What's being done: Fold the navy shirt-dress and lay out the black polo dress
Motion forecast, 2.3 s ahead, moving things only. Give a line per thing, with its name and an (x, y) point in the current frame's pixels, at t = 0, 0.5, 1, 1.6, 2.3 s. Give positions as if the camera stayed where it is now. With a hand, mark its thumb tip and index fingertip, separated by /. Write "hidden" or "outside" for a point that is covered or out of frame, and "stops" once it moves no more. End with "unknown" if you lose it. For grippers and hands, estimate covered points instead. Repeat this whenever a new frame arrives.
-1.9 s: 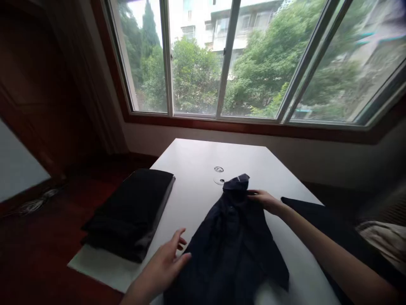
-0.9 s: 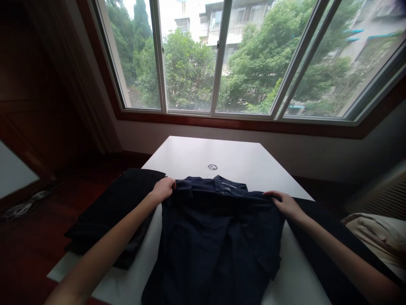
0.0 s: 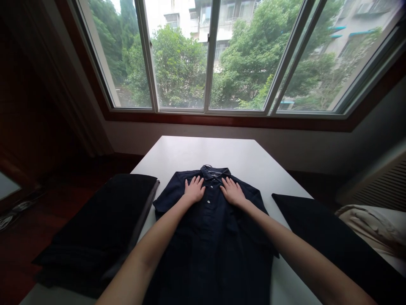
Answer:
navy button-up shirt-dress: (211, 241) (210, 231) (210, 224) (209, 215) (209, 204)
left hand: (206, 187)/(204, 179) (201, 177)/(202, 171) (199, 172)/(200, 166) (199, 167)/(200, 163) (199, 160)/(199, 157)

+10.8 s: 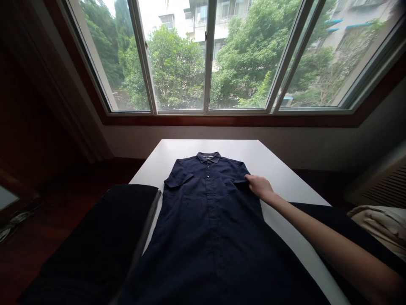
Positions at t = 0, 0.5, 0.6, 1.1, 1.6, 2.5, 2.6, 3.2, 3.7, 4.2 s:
navy button-up shirt-dress: (211, 227) (212, 227) (211, 227) (214, 222) (214, 222) (212, 218) stops
right hand: (252, 182)/(246, 180) (279, 181)/(280, 175) (267, 179)/(265, 175) (258, 185)/(258, 183) stops

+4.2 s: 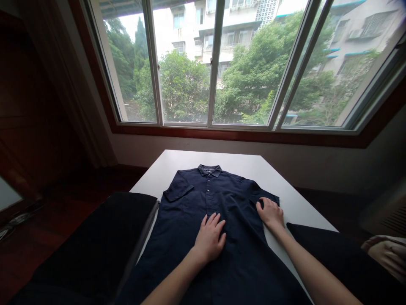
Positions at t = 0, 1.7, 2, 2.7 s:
navy button-up shirt-dress: (209, 235) (209, 235) (209, 235) (208, 243)

